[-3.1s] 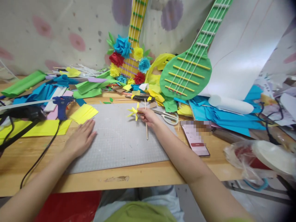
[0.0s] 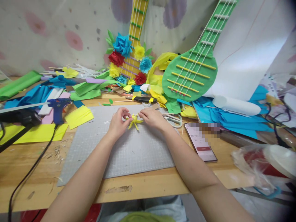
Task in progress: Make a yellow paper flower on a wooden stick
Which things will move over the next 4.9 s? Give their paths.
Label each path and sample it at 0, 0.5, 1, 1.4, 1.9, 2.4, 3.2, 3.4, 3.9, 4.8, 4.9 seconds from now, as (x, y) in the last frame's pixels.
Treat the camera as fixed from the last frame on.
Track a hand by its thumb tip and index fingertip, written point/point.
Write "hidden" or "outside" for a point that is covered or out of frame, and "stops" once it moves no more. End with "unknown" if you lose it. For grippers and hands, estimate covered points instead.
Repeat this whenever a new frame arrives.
small yellow paper flower: (135, 121) (133, 122) (134, 122) (134, 120) (132, 121) (131, 119) (130, 117) (130, 118) (130, 117) (130, 119) (130, 116)
left hand: (132, 118)/(128, 112) (131, 118)/(129, 112) (134, 119)/(132, 118) (132, 118)/(131, 118) (131, 119)/(130, 118) (132, 120)/(130, 118) (130, 119)/(128, 112) (130, 119)/(128, 115) (130, 118)/(128, 117) stops
right hand: (139, 114)/(139, 117) (133, 115)/(141, 120) (134, 117)/(141, 122) (136, 118)/(134, 114) (137, 118)/(135, 119) (135, 118)/(134, 118) (135, 118)/(134, 118) (131, 118)/(134, 119) stops

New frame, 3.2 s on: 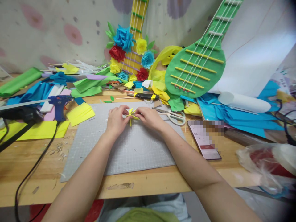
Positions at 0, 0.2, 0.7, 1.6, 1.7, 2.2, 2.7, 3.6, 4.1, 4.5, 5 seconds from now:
small yellow paper flower: (131, 115) (131, 115) (131, 115) (131, 116) (132, 114) (135, 108) (131, 106) (127, 105) (124, 107) (124, 107) (124, 110)
thin wooden stick: (145, 115) (145, 115) (146, 115) (147, 118) (147, 118) (150, 114) (151, 119) (144, 118) (141, 118) stops
left hand: (131, 116)/(129, 109) (131, 116)/(130, 112) (132, 115)/(130, 114) (133, 118)/(131, 114) (132, 117)/(130, 115) (135, 111)/(134, 115) (133, 110)/(131, 113) (125, 109)/(125, 110) (125, 108)/(123, 112) (127, 108)/(126, 113) (122, 111)/(120, 109)
right hand: (136, 115)/(136, 115) (132, 116)/(135, 116) (134, 113)/(134, 113) (134, 116)/(133, 116) (134, 116)/(133, 116) (138, 110)/(137, 111) (134, 114)/(132, 111) (135, 114)/(137, 114) (133, 116)/(134, 115) (136, 113)/(137, 113) (134, 114)/(136, 115)

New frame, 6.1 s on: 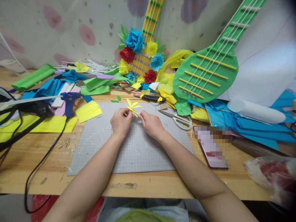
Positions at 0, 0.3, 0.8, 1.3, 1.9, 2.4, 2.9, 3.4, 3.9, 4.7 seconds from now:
small yellow paper flower: (132, 108) (133, 109) (131, 116) (132, 117) (133, 116) (135, 113) (135, 113) (135, 112) (133, 110) (130, 109)
thin wooden stick: (147, 120) (148, 120) (146, 118) (145, 118) (145, 118) (146, 117) (147, 116) (150, 116) (150, 111) (155, 114)
left hand: (130, 111)/(130, 112) (132, 113)/(131, 114) (127, 110)/(129, 110) (130, 117)/(130, 115) (131, 115)/(131, 117) (133, 114)/(132, 115) (137, 115)/(135, 109) (134, 112)/(133, 110) (131, 112)/(133, 110) (136, 119)/(134, 114)
right hand: (140, 116)/(140, 117) (141, 116)/(142, 116) (141, 117)/(143, 117) (141, 118)/(142, 118) (141, 116)/(142, 117) (141, 116)/(142, 117) (145, 114)/(145, 114) (145, 115)/(146, 115) (154, 112)/(156, 114) (149, 111)/(147, 110)

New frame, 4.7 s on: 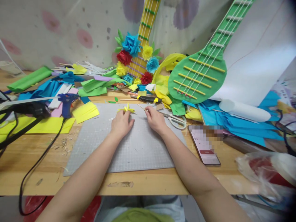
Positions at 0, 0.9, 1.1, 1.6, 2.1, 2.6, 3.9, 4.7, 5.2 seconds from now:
small yellow paper flower: (127, 110) (134, 116) (135, 116) (134, 116) (135, 115) (136, 113) (137, 114) stops
thin wooden stick: (151, 114) (149, 120) (148, 120) (149, 119) stops
left hand: (133, 119)/(131, 115) (134, 120)/(138, 117) (136, 120)/(139, 116) (135, 120)/(138, 117) (136, 121)/(138, 117) (134, 118)/(138, 116) (132, 114)/(134, 111) (134, 116)/(136, 113) (134, 117)/(136, 115)
right hand: (146, 112)/(144, 111) (139, 118)/(135, 114) (138, 119)/(135, 112) (138, 118)/(135, 113) (139, 119)/(135, 113) (140, 116)/(138, 113) (137, 116)/(136, 114) (140, 116)/(136, 114) (141, 118)/(138, 114)

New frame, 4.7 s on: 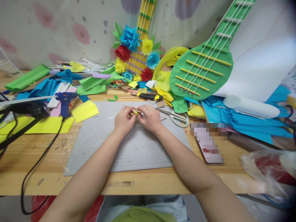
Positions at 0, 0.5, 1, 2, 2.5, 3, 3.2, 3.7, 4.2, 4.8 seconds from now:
left hand: (134, 114)/(136, 111) (134, 116)/(136, 114) (136, 118)/(137, 112) (134, 119)/(133, 109) (131, 115)/(131, 103) (133, 119)/(134, 108) (134, 119)/(133, 108) (135, 119)/(134, 110) (133, 119)/(136, 113) (137, 117)/(136, 117)
right hand: (140, 114)/(136, 112) (142, 116)/(138, 112) (144, 117)/(138, 110) (144, 109)/(145, 111) (142, 112)/(143, 113) (143, 113)/(142, 113) (142, 115)/(141, 116) (136, 117)/(140, 117) (137, 115)/(141, 117) (138, 116)/(143, 119)

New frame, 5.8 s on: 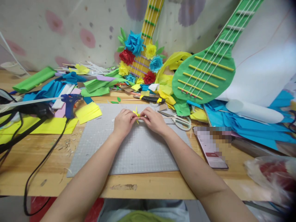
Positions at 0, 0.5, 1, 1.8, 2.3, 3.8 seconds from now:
left hand: (138, 117)/(137, 117) (134, 121)/(137, 117) (134, 121)/(136, 119) (133, 120)/(136, 118) (135, 120)/(136, 118) (137, 119)/(136, 116)

